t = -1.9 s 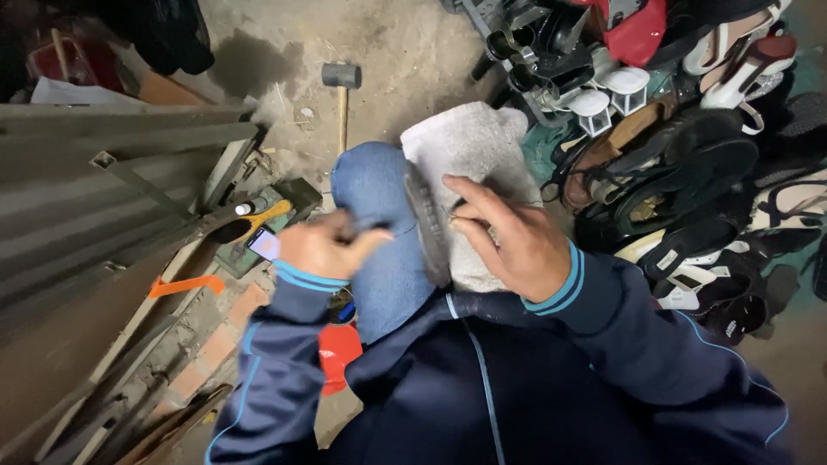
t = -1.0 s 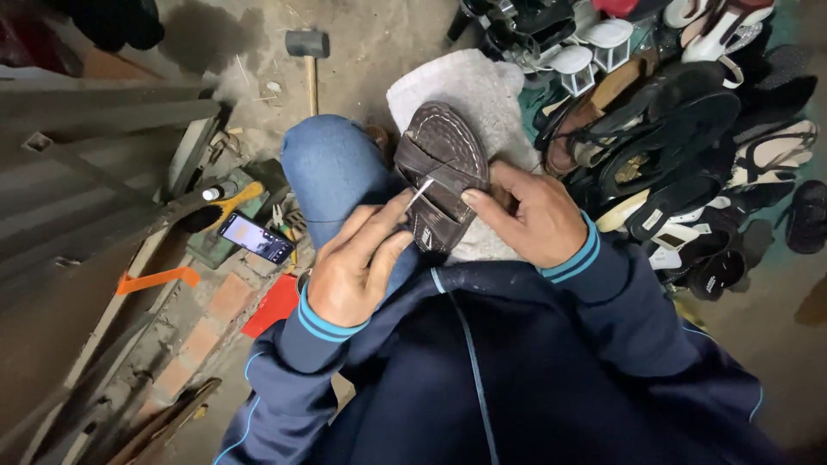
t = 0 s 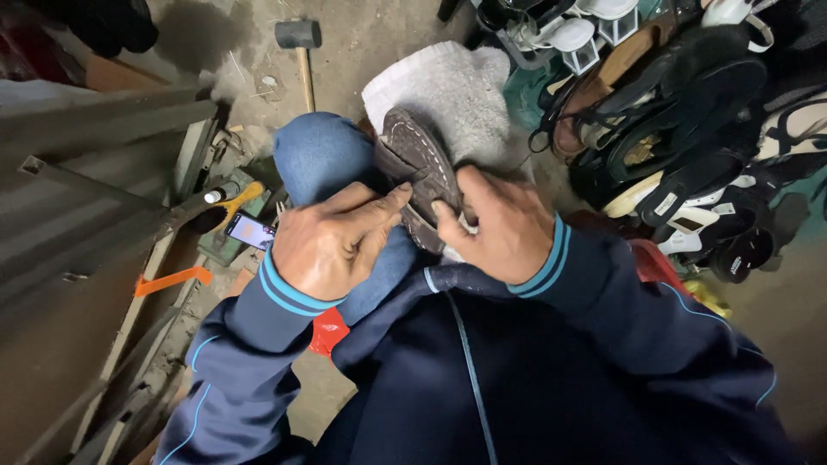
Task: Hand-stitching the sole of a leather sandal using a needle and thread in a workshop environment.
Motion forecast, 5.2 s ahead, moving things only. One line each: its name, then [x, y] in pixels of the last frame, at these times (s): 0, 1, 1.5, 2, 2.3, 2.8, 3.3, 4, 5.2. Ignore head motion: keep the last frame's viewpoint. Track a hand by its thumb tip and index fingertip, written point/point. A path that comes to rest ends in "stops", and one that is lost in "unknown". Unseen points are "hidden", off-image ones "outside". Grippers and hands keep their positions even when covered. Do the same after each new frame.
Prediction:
brown leather sandal: [420, 178] [382, 188] [384, 188] [392, 188] [389, 189] [381, 196] [381, 196] [378, 205] [424, 174]
stitching awl: [403, 196] [368, 199] [400, 186] [386, 190] [377, 193] [284, 226] [292, 223] hidden [346, 240]
dark thread: hidden hidden [419, 196] [419, 180] [419, 175] [338, 216] [426, 194] [339, 232] [385, 190]
left hand: [392, 213]/[409, 199] [374, 207]/[372, 198] [377, 216]/[370, 207] [397, 208]/[381, 193] [396, 203]/[362, 208] [310, 226]/[272, 254] [339, 215]/[336, 253] [330, 242]/[352, 259] [373, 213]/[355, 231]
right hand: [436, 200]/[468, 209] [452, 177]/[469, 140] [436, 210]/[433, 202] [432, 189]/[419, 167] [445, 200]/[417, 141] [425, 200]/[406, 177] [491, 181]/[481, 146] [352, 195]/[357, 189] [440, 163]/[489, 183]

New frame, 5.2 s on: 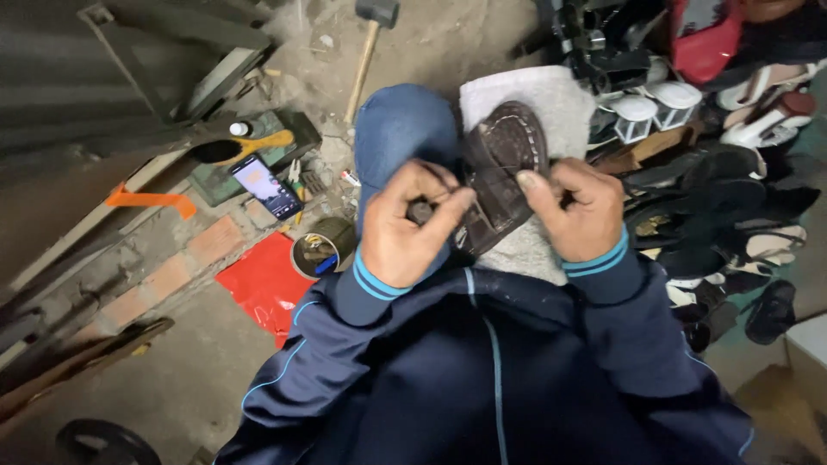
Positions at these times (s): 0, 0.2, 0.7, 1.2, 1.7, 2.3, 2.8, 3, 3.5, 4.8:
brown leather sandal: [501, 176] [501, 176] [506, 178] [490, 180] [490, 180] [490, 180] [497, 178] [502, 176] [518, 174] [501, 311]
stitching awl: [433, 209] [428, 213] [496, 181] [430, 211] [339, 230] [390, 203] [456, 225] [461, 221] [491, 230] [451, 334]
dark thread: [498, 174] [497, 167] [499, 176] [508, 192] [550, 184] [535, 187] [533, 185] [549, 199] [550, 206] [520, 193]
left hand: [469, 192]/[446, 204] [451, 192]/[452, 201] [494, 172]/[511, 163] [459, 206]/[467, 207] [381, 228]/[377, 242] [423, 192]/[414, 153] [480, 205]/[491, 202] [490, 202]/[501, 199] [510, 209]/[517, 213] [471, 310]/[455, 296]
right hand: [522, 171]/[556, 204] [527, 174]/[557, 204] [528, 177]/[539, 192] [545, 189]/[557, 229] [603, 183]/[605, 219] [579, 195]/[582, 176] [551, 185]/[567, 219] [579, 201]/[582, 228] [622, 164]/[618, 206] [672, 368]/[646, 365]

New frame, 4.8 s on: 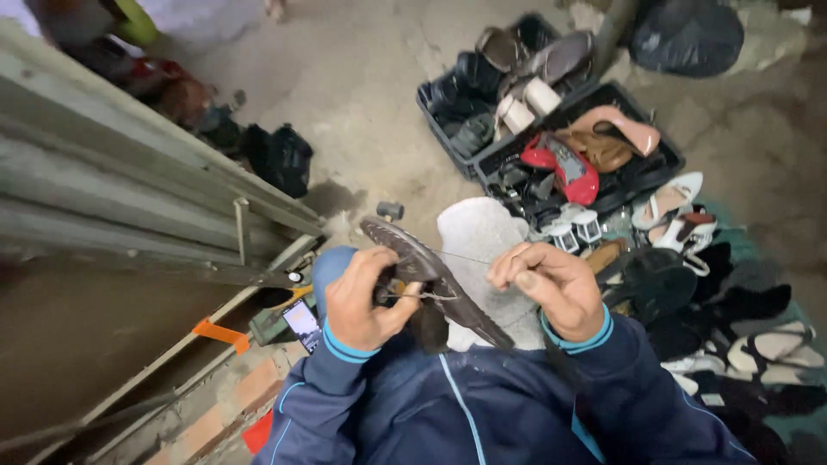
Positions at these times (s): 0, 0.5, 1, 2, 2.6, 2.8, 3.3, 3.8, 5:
brown leather sandal: [433, 280] [493, 305] [522, 327] [502, 253] [514, 258] [520, 253] [520, 258] [519, 264] [460, 254]
stitching awl: [403, 294] hidden hidden [415, 264] [446, 250] [453, 245] [452, 244] [451, 244] [439, 251]
dark thread: [465, 258] hidden hidden [442, 275] [442, 275] [442, 275] [442, 275] [442, 275] hidden
left hand: [414, 280]/[398, 260] [422, 281]/[408, 286] [446, 302]/[437, 288] [413, 288]/[412, 265] [444, 260]/[449, 253] [446, 256]/[454, 249] [446, 258]/[454, 249] [443, 258]/[452, 255] [433, 256]/[441, 249]
right hand: [518, 272]/[512, 283] [461, 380]/[484, 302] [482, 320]/[496, 284] [486, 252]/[491, 241] [493, 264]/[507, 248] [500, 257]/[516, 240] [496, 271]/[509, 251] [496, 287]/[501, 265] [459, 261]/[457, 240]

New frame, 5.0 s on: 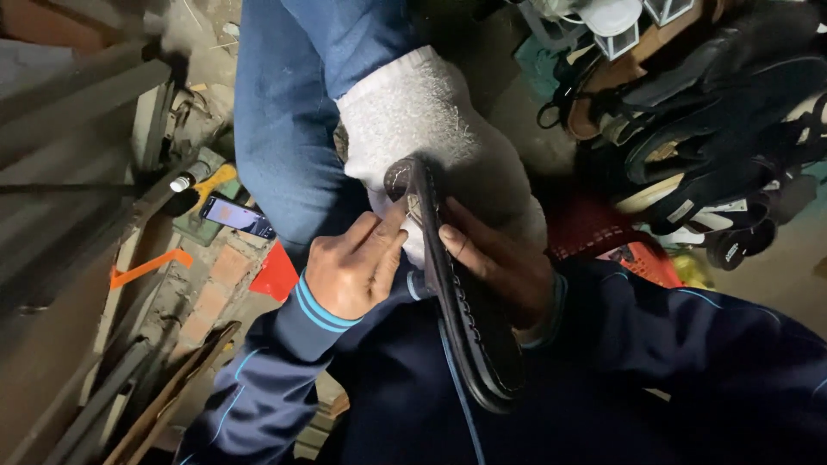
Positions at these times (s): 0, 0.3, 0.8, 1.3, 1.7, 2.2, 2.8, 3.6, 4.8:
brown leather sandal: [452, 284] [452, 278] [455, 278] [450, 288] [448, 291] [445, 289] [439, 292] [445, 293] [384, 373]
left hand: [398, 235]/[408, 207] [404, 230]/[412, 204] [411, 225]/[414, 204] [399, 228]/[419, 241] [398, 238]/[418, 236] [413, 229]/[421, 221] [399, 226]/[416, 218] [409, 232]/[426, 219] [371, 345]/[366, 308]
right hand: [449, 268]/[439, 231] [453, 260]/[439, 225] [456, 267]/[433, 223] [472, 288]/[432, 240] [469, 286]/[427, 244] [464, 284]/[424, 244] [461, 280]/[416, 246] [470, 289]/[423, 254] [406, 436]/[367, 421]

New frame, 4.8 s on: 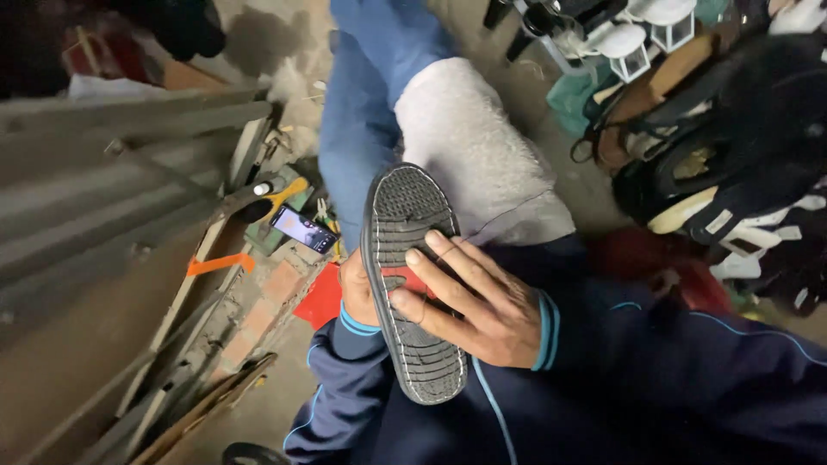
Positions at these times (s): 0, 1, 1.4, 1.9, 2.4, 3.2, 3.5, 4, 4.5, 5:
brown leather sandal: [413, 282] [431, 417] [440, 437] [452, 364] [434, 272] [420, 251] [419, 256] [407, 256] [414, 254] [412, 250]
stitching awl: hidden [443, 374] [447, 337] [452, 299] [442, 205] [401, 214] [389, 220] [369, 235] [378, 222] [345, 255]
dark thread: [514, 209] [514, 209] [558, 171] [512, 269] [474, 187] [474, 193] [475, 201] [441, 219] [409, 235] [378, 251]
left hand: [404, 270]/[403, 246] [395, 393]/[411, 365] [401, 413]/[420, 384] [415, 330]/[426, 307] [410, 231]/[419, 217] [409, 220]/[402, 211] [404, 227]/[396, 208] [395, 229]/[373, 231] [394, 227]/[389, 191] [389, 260]/[347, 250]
right hand: [429, 314]/[396, 296] [514, 386]/[530, 372] [460, 374]/[437, 355] [580, 399]/[563, 403] [472, 208]/[450, 193] [459, 199]/[411, 159] [505, 171]/[402, 172] [465, 176]/[381, 182] [469, 165]/[383, 171] [413, 196]/[372, 181]

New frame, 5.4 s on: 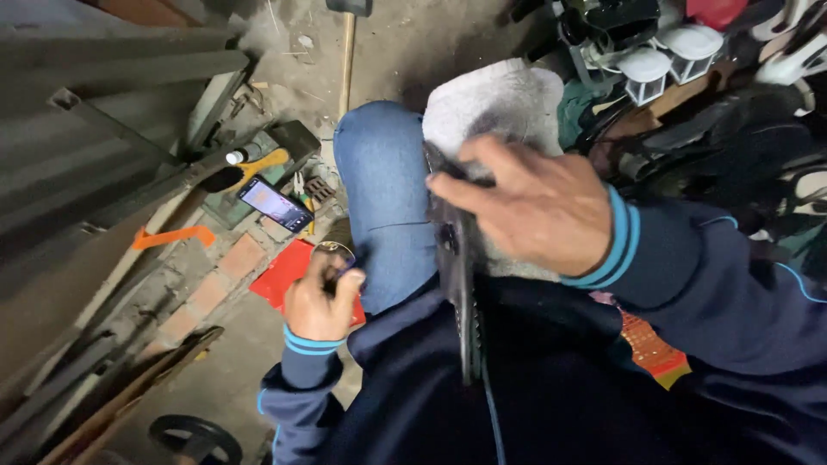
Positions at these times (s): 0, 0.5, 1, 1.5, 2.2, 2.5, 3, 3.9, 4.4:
brown leather sandal: [455, 258] [460, 260] [470, 248] [480, 246] [480, 243] [482, 242] [477, 242] [477, 242] [461, 251]
stitching awl: [336, 267] [395, 268] [416, 238] [429, 221] [425, 216] [418, 231] [425, 221] [401, 242] [377, 251]
dark thread: [394, 226] hidden hidden hidden hidden hidden hidden [421, 234] [417, 226]
left hand: [357, 270]/[341, 271] [416, 253]/[422, 242] [429, 220]/[435, 195] [453, 202]/[456, 197] [448, 203]/[453, 195] [429, 211]/[437, 188] [441, 212]/[441, 188] [417, 238]/[417, 254] [412, 233]/[375, 262]
right hand: [472, 191]/[435, 174] [485, 233]/[459, 168] [493, 229]/[475, 157] [504, 213]/[479, 148] [499, 198]/[476, 139] [500, 189]/[469, 136] [496, 186]/[461, 139] [500, 190]/[463, 137] [459, 218]/[455, 152]

